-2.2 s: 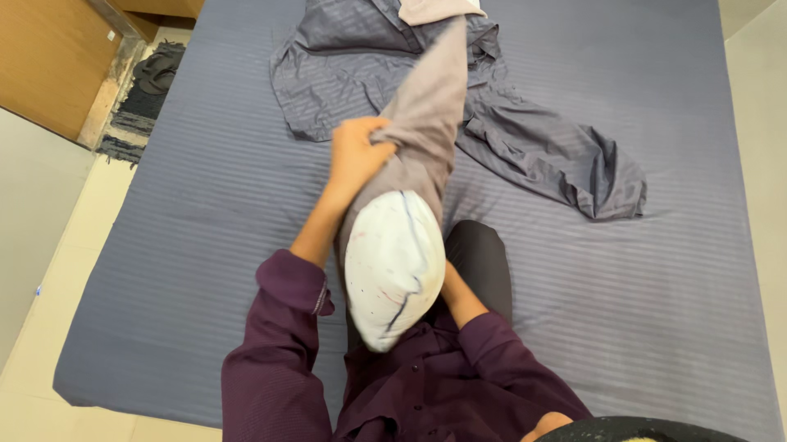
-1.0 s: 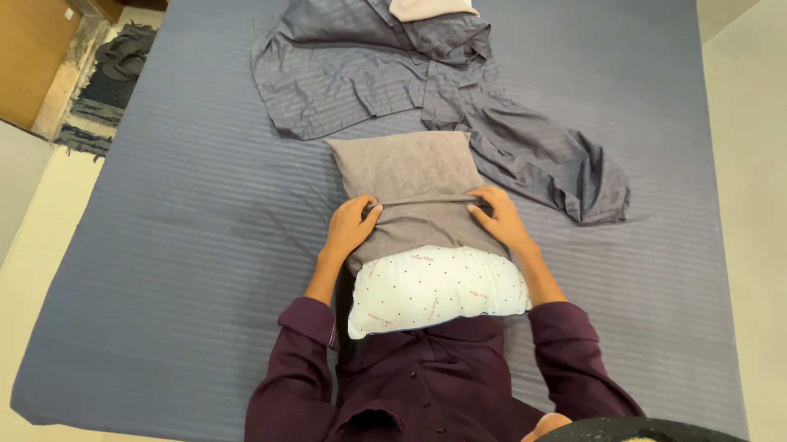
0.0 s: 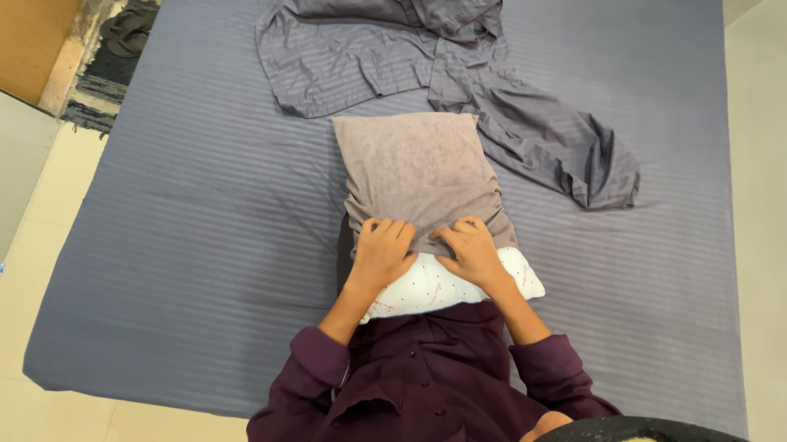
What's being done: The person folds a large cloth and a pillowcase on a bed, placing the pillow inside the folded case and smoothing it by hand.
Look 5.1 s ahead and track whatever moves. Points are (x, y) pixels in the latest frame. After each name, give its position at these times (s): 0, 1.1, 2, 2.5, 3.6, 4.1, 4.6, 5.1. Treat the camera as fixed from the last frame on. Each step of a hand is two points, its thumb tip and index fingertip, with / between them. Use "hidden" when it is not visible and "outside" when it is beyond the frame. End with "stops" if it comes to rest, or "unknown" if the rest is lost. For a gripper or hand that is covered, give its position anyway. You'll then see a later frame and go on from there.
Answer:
white patterned pillow: (430, 282) (419, 201) (411, 59) (403, 72) (412, 95) (420, 25) hidden hidden
taupe zippered pillow cover: (421, 182) (411, 141) (405, 140) (399, 146) (415, 160) (415, 100) outside (397, 129)
left hand: (419, 256)/(411, 239) (328, 175)/(325, 161) (276, 19)/(266, 7) (291, 44)/(282, 35) (343, 157)/(329, 139) (296, 65)/(265, 41) outside (333, 213)/(320, 214)
right hand: (438, 258)/(434, 237) (504, 182)/(498, 176) (547, 16)/(540, 9) (479, 84)/(488, 74) (525, 144)/(530, 119) (563, 46)/(579, 26) outside (493, 215)/(488, 211)

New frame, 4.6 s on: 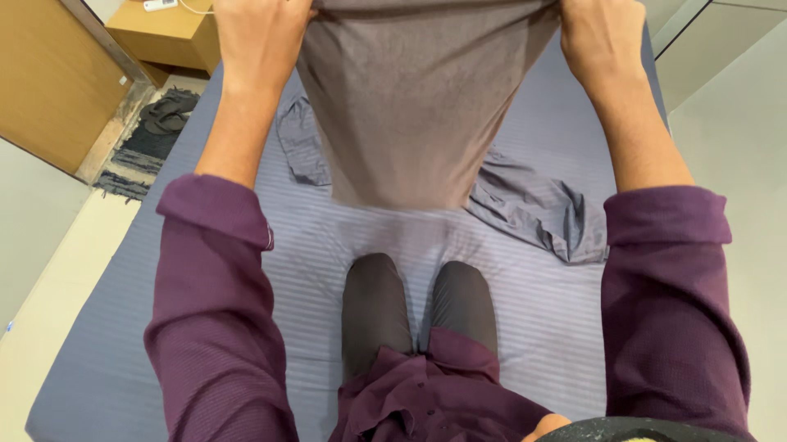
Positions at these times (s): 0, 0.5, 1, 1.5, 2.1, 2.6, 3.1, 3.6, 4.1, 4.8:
taupe zippered pillow cover: (412, 92) (403, 200) (402, 209) (398, 219) (415, 226) (411, 226) (419, 223) stops
left hand: (309, 20)/(296, 4) (343, 275)/(330, 276) (366, 285)/(368, 273) (422, 322)/(422, 317) (487, 318)/(476, 321) (484, 314)/(475, 319) (485, 323)/(481, 322) (490, 317)/(488, 315) (463, 315)/(459, 315) (422, 314)/(419, 315)
right hand: (571, 13)/(565, 12) (492, 279)/(488, 276) (446, 291)/(448, 279) (478, 309)/(481, 300) (492, 314)/(489, 310) (490, 310)/(485, 310) (499, 309)/(509, 307) (493, 315)/(494, 307) (503, 310)/(500, 303) (478, 304)/(478, 300)

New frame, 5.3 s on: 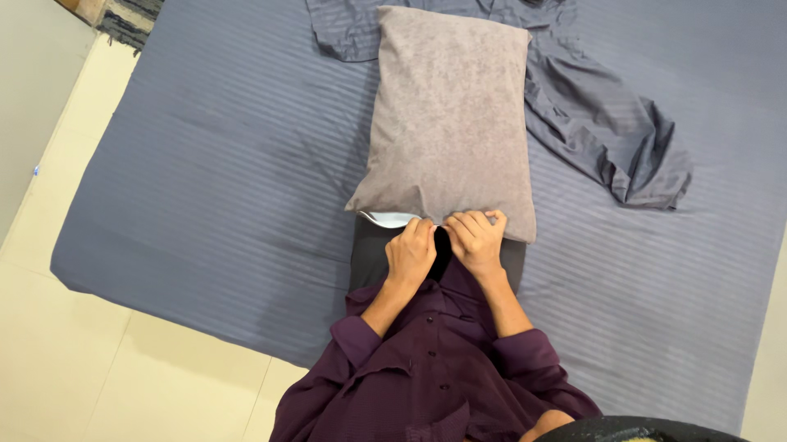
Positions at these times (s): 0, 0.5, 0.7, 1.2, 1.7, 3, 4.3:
taupe zippered pillow cover: (449, 123) (448, 119) (447, 114) (447, 116) (449, 113) (445, 75) (464, 174)
left hand: (433, 227)/(429, 227) (356, 209)/(350, 211) (382, 196)/(368, 181) (391, 198)/(375, 186) (446, 142)/(435, 103) (449, 84)/(435, 36) (410, 172)/(378, 126)
right hand: (447, 224)/(449, 219) (458, 223)/(462, 220) (455, 214)/(463, 202) (441, 195)/(459, 149) (469, 152)/(477, 124) (438, 70)/(458, 26) (551, 137)/(577, 122)

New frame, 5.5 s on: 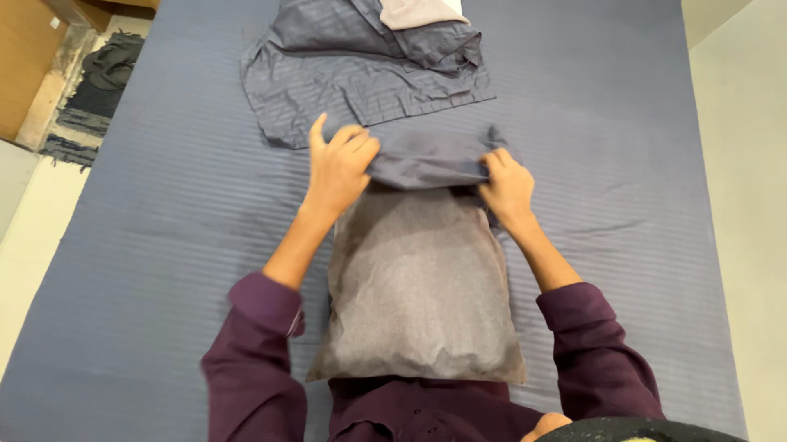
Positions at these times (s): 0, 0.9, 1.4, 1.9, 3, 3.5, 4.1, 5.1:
taupe zippered pillow cover: (416, 280) (416, 280) (416, 280) (416, 280) (416, 280) (416, 280) (385, 246) (405, 294)
blue-grey striped pillowcase: (428, 157) (414, 208) (386, 216) (393, 199) hidden (418, 117) (406, 117) (413, 128)
left hand: (363, 165)/(373, 147) (395, 264)/(403, 232) (318, 234)/(320, 216) (324, 199)/(324, 180) unknown
right hand: (482, 180)/(480, 161) (423, 269)/(423, 251) (459, 224)/(458, 211) (458, 208)/(462, 192) unknown

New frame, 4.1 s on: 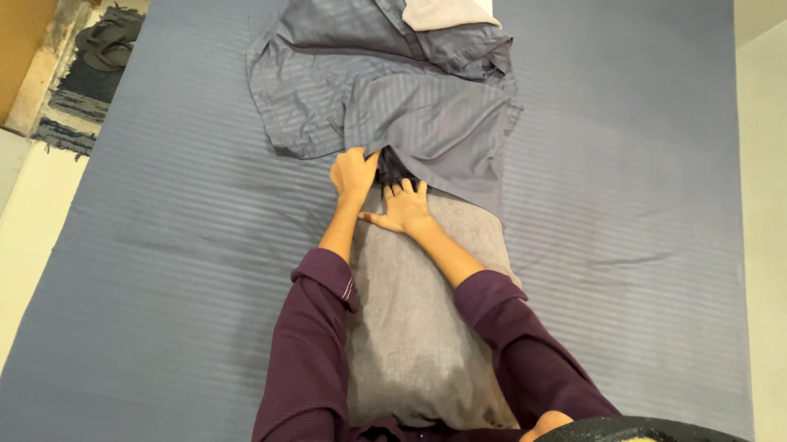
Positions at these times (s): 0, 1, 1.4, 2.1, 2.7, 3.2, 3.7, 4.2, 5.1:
taupe zippered pillow cover: (421, 301) (436, 349) (431, 346) (454, 322) stops
blue-grey striped pillowcase: (433, 129) (442, 144) (436, 157) (437, 156) (439, 160) (441, 149) (444, 152) (442, 157) (451, 172)
left hand: (379, 149)/(364, 159) (382, 188)/(383, 174) (396, 216)/(396, 204) (369, 215)/(377, 199) (363, 220)/(362, 212) (403, 203)/(402, 184) (448, 205)/(448, 200) (454, 197)/(455, 184) (452, 249)/(461, 239)
right hand: (363, 219)/(389, 186) (411, 220)/(420, 198) (397, 225)/(420, 215) (463, 199)/(461, 186) (511, 198)/(517, 201) (532, 193)/(533, 186) (519, 188)/(524, 182) (524, 199)/(527, 191) (523, 239)/(545, 221)

